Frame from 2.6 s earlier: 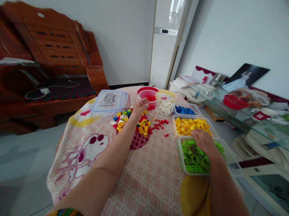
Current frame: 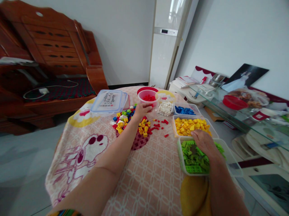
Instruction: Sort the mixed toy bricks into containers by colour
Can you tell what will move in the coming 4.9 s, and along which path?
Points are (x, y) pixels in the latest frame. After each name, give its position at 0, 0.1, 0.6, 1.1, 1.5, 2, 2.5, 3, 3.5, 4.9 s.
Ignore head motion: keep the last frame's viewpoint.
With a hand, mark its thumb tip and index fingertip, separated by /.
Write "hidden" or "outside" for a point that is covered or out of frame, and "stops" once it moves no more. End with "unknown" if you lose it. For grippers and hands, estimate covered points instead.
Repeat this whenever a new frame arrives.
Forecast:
small red brick: hidden hidden hidden (164, 124) (162, 117) (149, 102) hidden hidden hidden hidden
left hand: (153, 108)/(153, 105) (150, 104)/(149, 100) (160, 112)/(160, 112) (163, 125)/(165, 126) (163, 119)/(165, 120) (150, 105)/(151, 102) (150, 105)/(150, 99) (130, 111)/(132, 108) (121, 118)/(117, 118) unknown

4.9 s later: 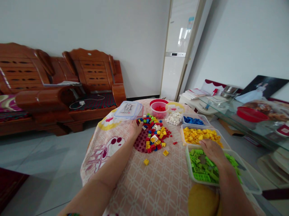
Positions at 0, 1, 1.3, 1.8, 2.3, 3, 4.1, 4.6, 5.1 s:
yellow brick: hidden hidden hidden hidden hidden hidden (158, 121) (180, 126) hidden

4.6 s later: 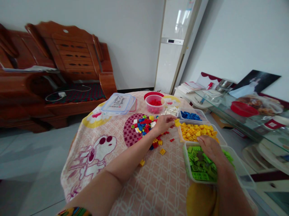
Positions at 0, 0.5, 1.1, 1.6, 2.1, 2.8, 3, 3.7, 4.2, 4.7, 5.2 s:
yellow brick: hidden hidden (154, 116) (183, 126) hidden hidden hidden hidden hidden hidden hidden
white brick: (154, 124) (154, 124) (154, 124) (154, 124) (155, 125) (162, 113) hidden hidden hidden hidden hidden
white brick: (150, 137) (150, 137) (150, 137) (150, 137) (150, 137) (150, 137) (150, 137) (149, 138) (153, 116) (164, 111) hidden
left hand: (173, 123)/(177, 120) (153, 116)/(155, 114) (152, 114)/(155, 113) (179, 132)/(183, 131) (156, 123)/(156, 123) (161, 115)/(162, 114) (164, 113)/(164, 110) (152, 137)/(151, 133) (155, 120)/(154, 121) (166, 113)/(165, 111) (153, 112)/(155, 110)

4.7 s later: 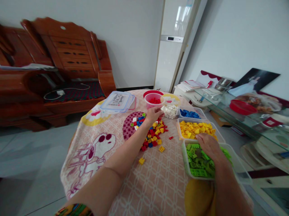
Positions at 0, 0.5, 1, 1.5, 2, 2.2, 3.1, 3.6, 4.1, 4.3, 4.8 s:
left hand: (165, 111)/(164, 109) (152, 110)/(154, 108) (141, 119)/(139, 120) (149, 120)/(150, 119) (157, 121)/(159, 122) (155, 123)/(157, 122) (160, 113)/(162, 110) (148, 124)/(152, 125) (147, 125)/(151, 126) (148, 125)/(152, 126) (156, 116)/(157, 115)

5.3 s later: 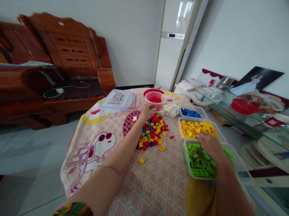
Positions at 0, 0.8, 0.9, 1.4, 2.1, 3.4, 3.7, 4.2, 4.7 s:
small red brick: hidden hidden hidden hidden (155, 117) (155, 102) hidden hidden hidden
left hand: (156, 110)/(158, 106) (154, 110)/(154, 108) (154, 107)/(153, 107) (153, 103)/(151, 98) (155, 121)/(157, 120) (156, 106)/(154, 97) (156, 106)/(154, 96) (158, 112)/(161, 109) (162, 121)/(164, 123)

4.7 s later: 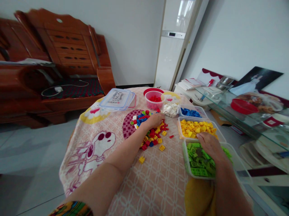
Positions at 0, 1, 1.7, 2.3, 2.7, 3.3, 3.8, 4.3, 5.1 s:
left hand: (162, 120)/(164, 123) (155, 109)/(158, 99) (156, 104)/(157, 105) (159, 114)/(161, 114) (158, 115)/(160, 116) (156, 105)/(158, 105) (152, 106)/(155, 105) (160, 120)/(159, 119) (152, 107)/(153, 103)

